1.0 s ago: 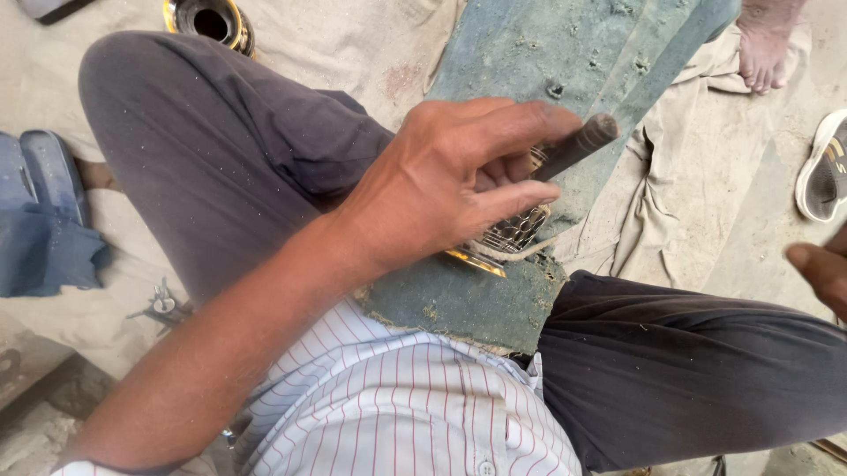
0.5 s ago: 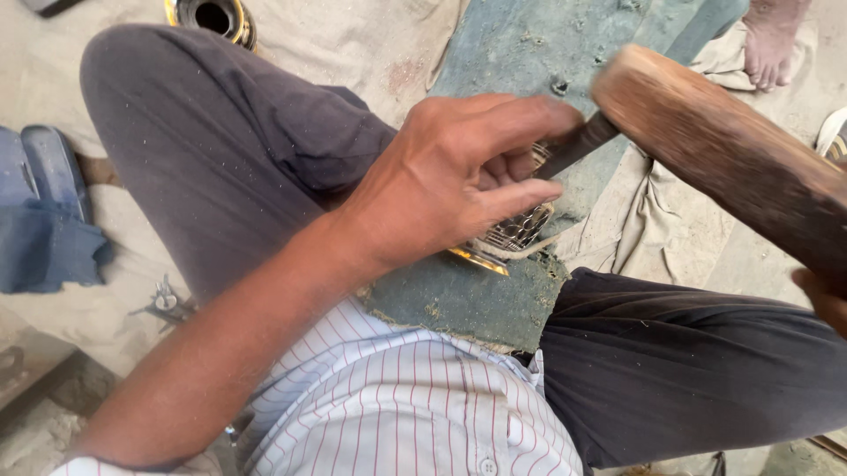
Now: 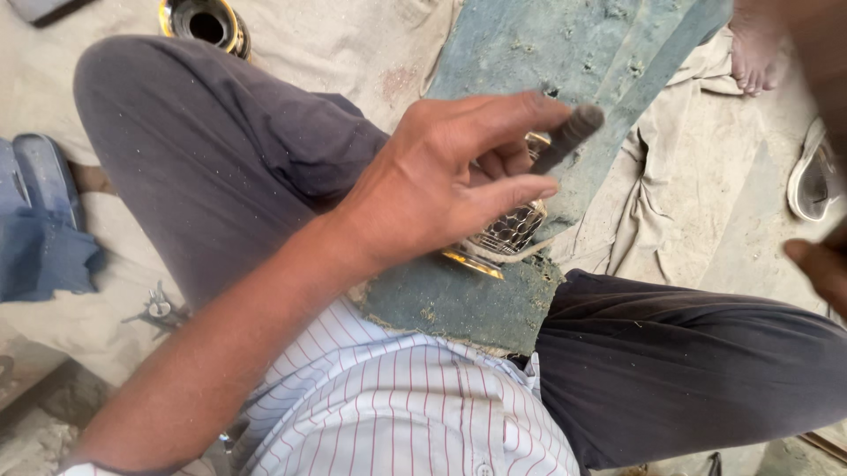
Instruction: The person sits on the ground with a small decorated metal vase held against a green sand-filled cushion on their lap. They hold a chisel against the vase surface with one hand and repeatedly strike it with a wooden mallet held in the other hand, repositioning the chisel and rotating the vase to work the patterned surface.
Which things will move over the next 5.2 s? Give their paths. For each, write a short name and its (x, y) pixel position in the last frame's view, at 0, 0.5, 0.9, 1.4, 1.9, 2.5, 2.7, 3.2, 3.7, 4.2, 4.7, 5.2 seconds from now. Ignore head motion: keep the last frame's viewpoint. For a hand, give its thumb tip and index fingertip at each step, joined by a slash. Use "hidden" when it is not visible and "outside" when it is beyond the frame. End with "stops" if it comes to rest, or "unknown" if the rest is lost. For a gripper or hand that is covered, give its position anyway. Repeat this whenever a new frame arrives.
dark metal chisel: (565, 140) (569, 150) (570, 152) (572, 150) (571, 147) (564, 149) (564, 149) (565, 146) (565, 149) (563, 154) (588, 156) (585, 152)
wooden mallet: (821, 86) (725, 148) (715, 140) (837, 207) (789, 144) (767, 111) (760, 128) outside (833, 118) (747, 191) (783, 133) (818, 264)
left hand: (551, 192)/(572, 117) (549, 199)/(572, 131) (550, 201)/(573, 131) (556, 201)/(580, 131) (552, 199)/(577, 131) (545, 196)/(567, 126) (547, 198)/(570, 124) (548, 199)/(576, 124) (543, 199)/(574, 123) (546, 196)/(580, 130) (560, 193)/(584, 134) (555, 197)/(589, 134)
right hand: (774, 251)/(788, 276) (775, 245)/(791, 268) (773, 245)/(792, 265) (776, 248)/(796, 267) (784, 251)/(806, 270) (793, 249)/(817, 272) (795, 246)/(818, 269) (806, 249)/(834, 268) (793, 257)/(822, 269) (806, 271)/(832, 296) (771, 279)/(791, 301) (748, 284)/(763, 306)

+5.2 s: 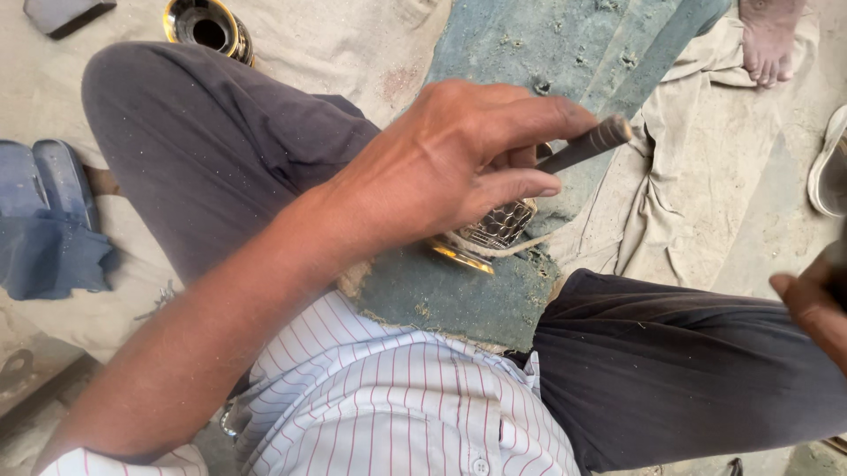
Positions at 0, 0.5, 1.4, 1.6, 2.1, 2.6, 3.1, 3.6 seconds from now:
dark metal chisel: (582, 147) (580, 147) (580, 132) (583, 141) (586, 139) (585, 140) (587, 138) (279, 118)
wooden mallet: (839, 262) (842, 357) (835, 117) (727, 159) (837, 187) (802, 119) (843, 323) (726, 138)
left hand: (553, 193)/(586, 128) (552, 191)/(586, 125) (555, 182)/(582, 112) (559, 187)/(589, 119) (559, 187)/(584, 128) (558, 187)/(586, 121) (560, 178)/(591, 123) (292, 141)/(280, 97)
right hand: (765, 282)/(781, 306) (798, 277)/(810, 304) (774, 257)/(792, 273) (755, 254)/(779, 238) (755, 247)/(776, 251) (755, 263)/(780, 256) (773, 273)/(804, 250) (646, 220)/(680, 172)

